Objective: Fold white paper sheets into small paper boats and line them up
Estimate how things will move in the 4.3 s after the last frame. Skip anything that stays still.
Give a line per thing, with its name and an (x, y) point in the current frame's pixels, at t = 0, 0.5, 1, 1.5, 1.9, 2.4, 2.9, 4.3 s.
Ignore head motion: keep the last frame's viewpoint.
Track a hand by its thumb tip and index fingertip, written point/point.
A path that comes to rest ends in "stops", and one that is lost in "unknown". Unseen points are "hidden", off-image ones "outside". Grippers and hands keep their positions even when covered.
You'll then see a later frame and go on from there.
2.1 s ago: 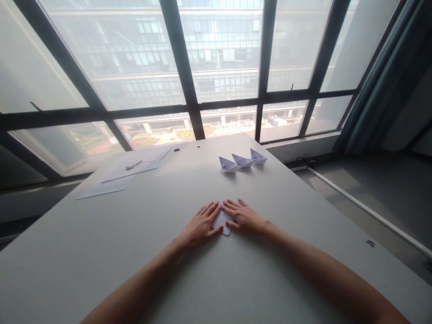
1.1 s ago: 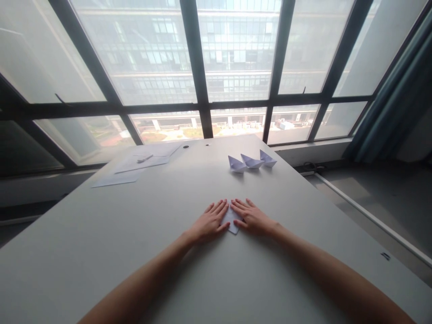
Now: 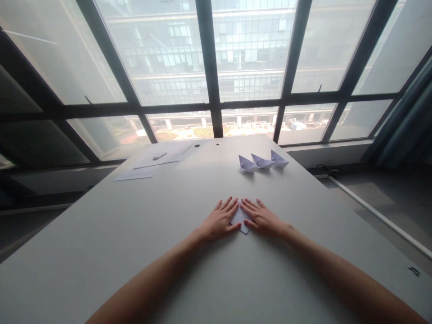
right hand: (244, 222)/(239, 203) (244, 220)/(238, 204) (245, 220)/(239, 203) (246, 222)/(239, 217) (246, 223)/(239, 219) (245, 230)/(240, 218) stops

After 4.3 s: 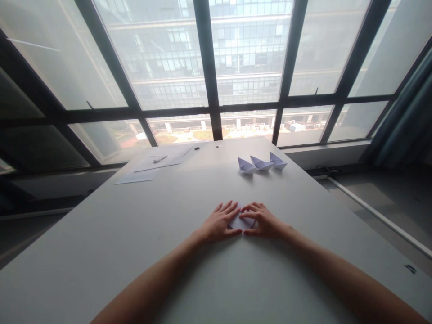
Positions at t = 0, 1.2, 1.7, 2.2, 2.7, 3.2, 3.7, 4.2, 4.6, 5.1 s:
folded white paper square: (242, 221) (242, 222) (239, 215) (241, 214) (242, 215) (241, 212) (242, 216) stops
left hand: (242, 233)/(244, 208) (238, 222)/(241, 207) (232, 213)/(236, 214) (230, 215)/(234, 216) (234, 224)/(236, 216) (235, 218)/(235, 216) (230, 211)/(235, 205) (230, 212)/(236, 205) (232, 214)/(240, 214) (233, 216)/(239, 215)
right hand: (245, 234)/(239, 219) (245, 232)/(238, 221) (245, 226)/(240, 214) (253, 214)/(248, 216) (255, 213)/(248, 214) (249, 220)/(247, 218) (253, 209)/(248, 203) (253, 212)/(248, 214) stops

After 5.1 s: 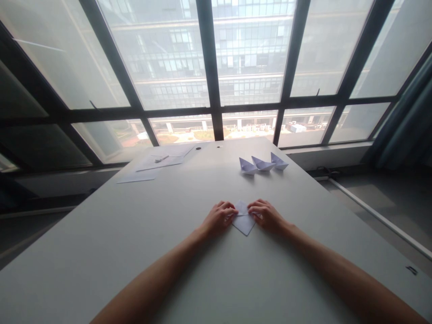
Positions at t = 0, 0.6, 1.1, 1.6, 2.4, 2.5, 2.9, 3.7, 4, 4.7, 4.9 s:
left hand: (234, 216)/(240, 214) (232, 213)/(237, 212) (234, 215)/(237, 216) (237, 214)/(238, 210) (240, 223)/(245, 215) (240, 222)/(245, 215) (241, 222)/(246, 215) (239, 221)/(245, 214) (238, 219)/(243, 212) (235, 212)/(238, 214) (234, 213)/(237, 212)

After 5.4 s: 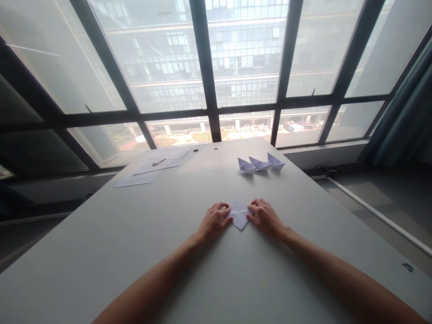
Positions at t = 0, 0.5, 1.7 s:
right hand: (248, 216)/(248, 212) (249, 215)/(251, 208) (251, 204)/(250, 203)

